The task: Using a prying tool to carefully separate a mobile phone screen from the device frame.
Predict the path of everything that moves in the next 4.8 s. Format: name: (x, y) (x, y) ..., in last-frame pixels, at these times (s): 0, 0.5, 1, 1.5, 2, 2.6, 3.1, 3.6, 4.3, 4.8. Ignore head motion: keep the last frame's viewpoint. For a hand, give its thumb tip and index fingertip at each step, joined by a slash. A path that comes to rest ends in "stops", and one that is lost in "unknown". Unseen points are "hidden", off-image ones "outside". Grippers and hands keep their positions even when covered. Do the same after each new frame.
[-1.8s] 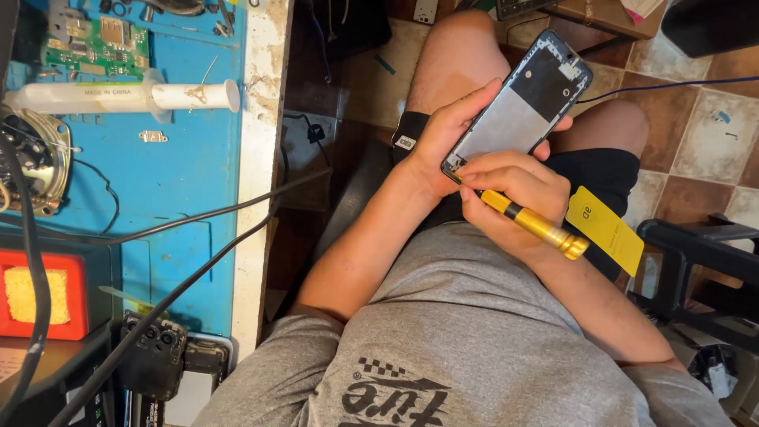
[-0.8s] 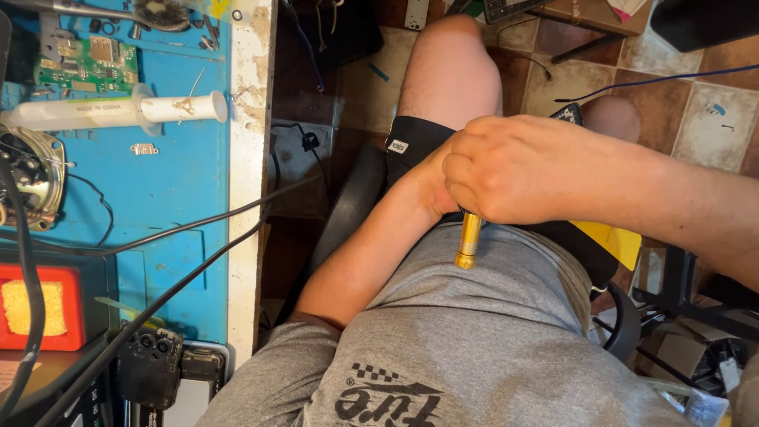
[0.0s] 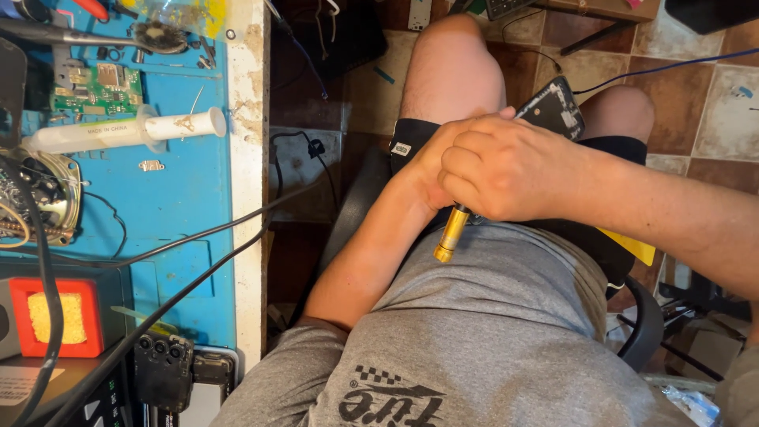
black phone frame with grey panel: (543, 116) (498, 117) (513, 132) (520, 124) (517, 127) (524, 125) (513, 126) (513, 125) (520, 125) (530, 128)
gold screwdriver-style prying tool: (455, 224) (448, 319) (520, 243) (521, 239) (511, 240) (530, 234) (520, 234) (524, 231) (534, 221) (532, 234)
left hand: (513, 91)/(547, 117) (472, 65)/(553, 109) (505, 101)/(558, 133) (498, 97)/(558, 123) (491, 96)/(563, 136) (487, 73)/(565, 131) (482, 95)/(551, 109) (480, 95)/(548, 105) (484, 96)/(524, 109) (495, 90)/(534, 114)
right hand: (433, 184)/(461, 175) (419, 276)/(404, 277) (468, 195)/(466, 191) (455, 193)/(463, 202) (451, 188)/(461, 203) (463, 184)/(470, 194) (460, 178)/(468, 197) (459, 182)/(472, 194) (463, 169)/(475, 181) (472, 169)/(479, 183)

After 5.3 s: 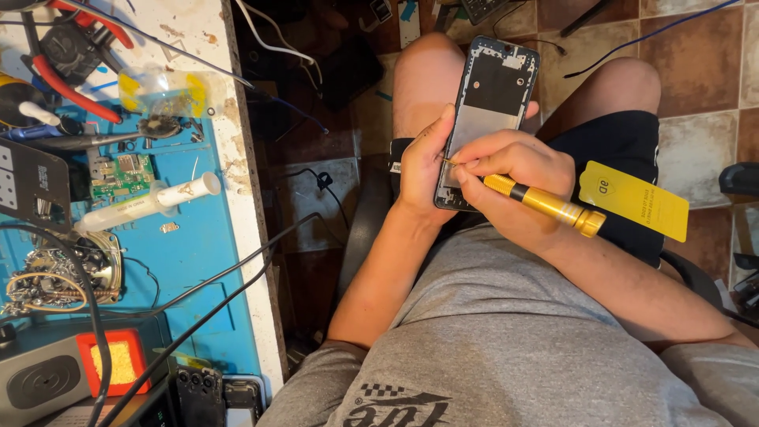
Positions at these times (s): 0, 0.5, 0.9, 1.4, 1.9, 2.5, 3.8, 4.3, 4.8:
black phone frame with grey panel: (487, 123) (487, 125) (485, 122) (484, 122) (483, 124) (492, 127) (494, 125) (491, 140) (496, 153)
gold screwdriver-style prying tool: (535, 199) (528, 206) (531, 203) (525, 210) (531, 209) (457, 209) (468, 204) (473, 208) (466, 216)
left hand: (458, 96)/(481, 123) (452, 101)/(480, 117) (451, 101)/(485, 112) (461, 85)/(512, 102) (454, 87)/(515, 96) (467, 112)/(490, 132) (472, 115)/(456, 151) (479, 120)/(473, 146) (483, 129)/(478, 144)
right hand: (455, 164)/(467, 169) (452, 169)/(461, 177) (449, 171)/(460, 179) (448, 177)/(458, 187) (441, 188)/(456, 190) (439, 177)/(475, 186) (453, 169)/(486, 185) (447, 181)/(455, 165) (453, 163)/(470, 169)

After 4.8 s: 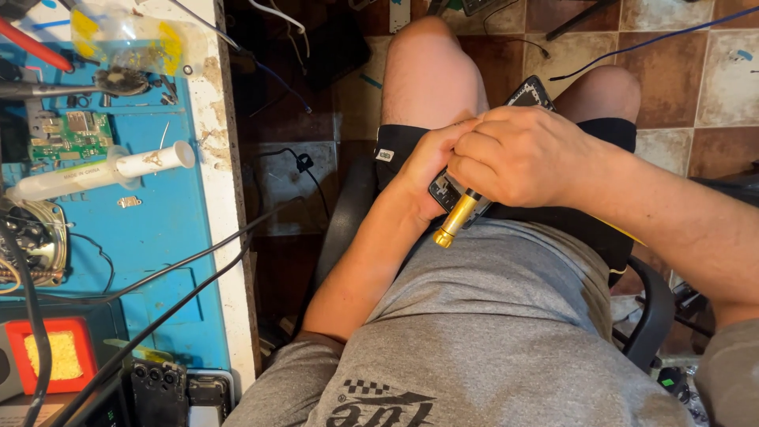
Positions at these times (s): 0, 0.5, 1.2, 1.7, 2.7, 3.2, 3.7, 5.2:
black phone frame with grey panel: (493, 147) (487, 147) (487, 142) (491, 156) (494, 141) (490, 130) stops
gold screwdriver-style prying tool: (463, 210) (480, 199) (570, 123) (458, 209) (725, 84) (520, 221) (504, 220) (516, 202)
left hand: (482, 121)/(476, 137) (488, 116)/(510, 135) (474, 101)/(529, 125) (484, 137)/(482, 140) (474, 106)/(537, 121) (458, 97)/(486, 114) (458, 98)/(490, 120) (458, 95)/(497, 105)
right hand: (455, 153)/(470, 162) (466, 159)/(487, 155) (587, 77)/(562, 102) (460, 156)/(476, 170) (667, 57)/(647, 106) (463, 182)/(465, 174) (447, 167)/(448, 179) (453, 161)/(462, 170)

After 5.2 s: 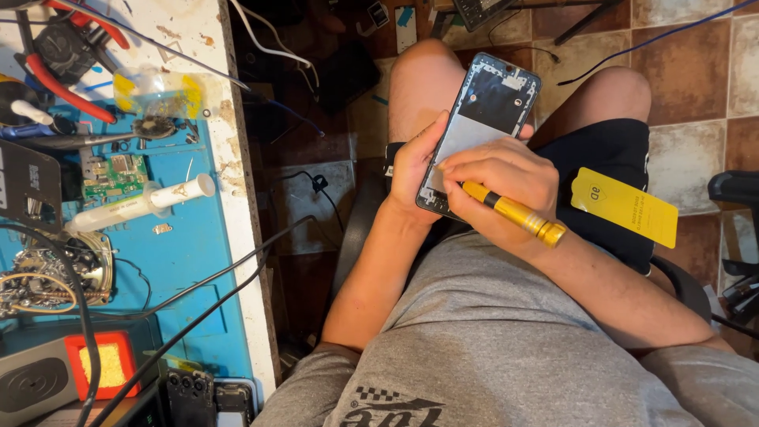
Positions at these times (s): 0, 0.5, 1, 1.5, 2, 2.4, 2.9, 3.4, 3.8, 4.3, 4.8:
black phone frame with grey panel: (479, 136) (479, 134) (479, 135) (477, 135) (479, 129) (488, 145) (488, 151) (496, 154) (484, 152) (494, 149) (488, 136)
gold screwdriver-style prying tool: (505, 206) (511, 204) (511, 195) (515, 190) (515, 198) (521, 181) (467, 200) (458, 226) (462, 200) (460, 214) (578, 172)
left hand: (447, 110)/(485, 116) (445, 107)/(482, 116) (443, 113)/(480, 115) (443, 109)/(479, 109) (446, 100)/(480, 110) (463, 115)/(490, 128) (472, 116)/(489, 136) (481, 110)/(485, 137) (467, 115)/(496, 132) (470, 123)/(465, 136) (461, 108)/(519, 129)
right hand: (443, 172)/(452, 180) (447, 170)/(451, 179) (453, 160)/(457, 164) (451, 156)/(455, 164) (442, 174)/(448, 183) (479, 147)/(481, 154) (458, 162)/(479, 168) (442, 193)/(472, 189) (446, 163)/(480, 165) (441, 170)/(483, 183) (538, 123)/(508, 132)

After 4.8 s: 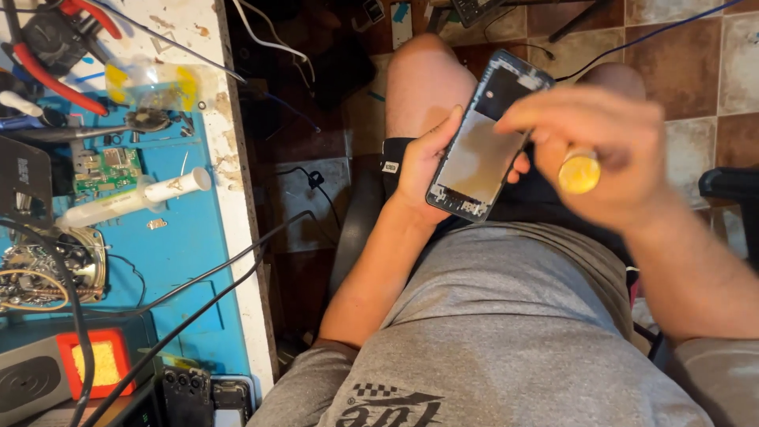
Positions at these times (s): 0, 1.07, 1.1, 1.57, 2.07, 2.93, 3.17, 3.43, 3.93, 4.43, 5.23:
black phone frame with grey panel: (489, 135) (489, 149) (489, 151) (490, 157) (498, 167) (486, 168) (488, 169) (494, 171) (498, 162) (494, 151) (499, 148)
gold screwdriver-style prying tool: (579, 170) (469, 193) (469, 195) (467, 207) (539, 79) (468, 207) (466, 207) (511, 160) (566, 145) (650, 123) (521, 206)
left hand: (462, 107)/(519, 127) (468, 121)/(488, 148) (471, 123)/(490, 149) (476, 132)/(479, 151) (480, 125)/(540, 145) (484, 152)/(513, 187) (481, 157)/(511, 193) (486, 132)/(536, 157) (475, 125)/(541, 142) (463, 115)/(532, 125) (466, 108)/(498, 128)
right hand: (539, 121)/(509, 130) (471, 152)/(466, 157) (482, 148)/(467, 157) (472, 150)/(484, 161) (561, 44)/(526, 54) (477, 157)/(486, 159) (483, 149)/(486, 159) (516, 111)/(532, 123) unknown

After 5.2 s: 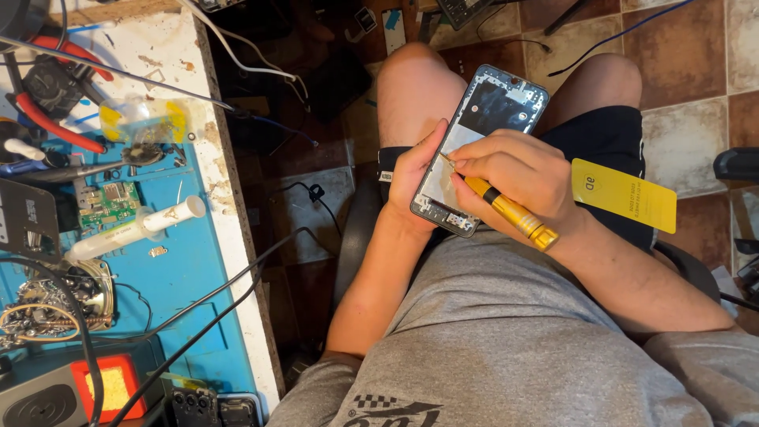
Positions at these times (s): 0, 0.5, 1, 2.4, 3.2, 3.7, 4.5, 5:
black phone frame with grey panel: (480, 148) (479, 151) (480, 147) (460, 117) (473, 136) stops
gold screwdriver-style prying tool: (504, 205) (509, 209) (512, 204) (484, 141) (521, 187) (513, 196) (507, 198) (513, 197)
left hand: (445, 111)/(477, 129) (446, 111)/(462, 142) (446, 113)/(455, 145) (431, 137)/(459, 114) (430, 113)/(470, 124) (431, 118)/(463, 128) (430, 115)/(457, 132) (439, 112)/(457, 139)
right hand: (450, 170)/(457, 171) (455, 174)/(458, 177) (455, 172)/(460, 175) (451, 169)/(449, 189) (452, 169)/(454, 161) (446, 169)/(453, 173) (444, 176)/(449, 180) (446, 175)/(452, 180)

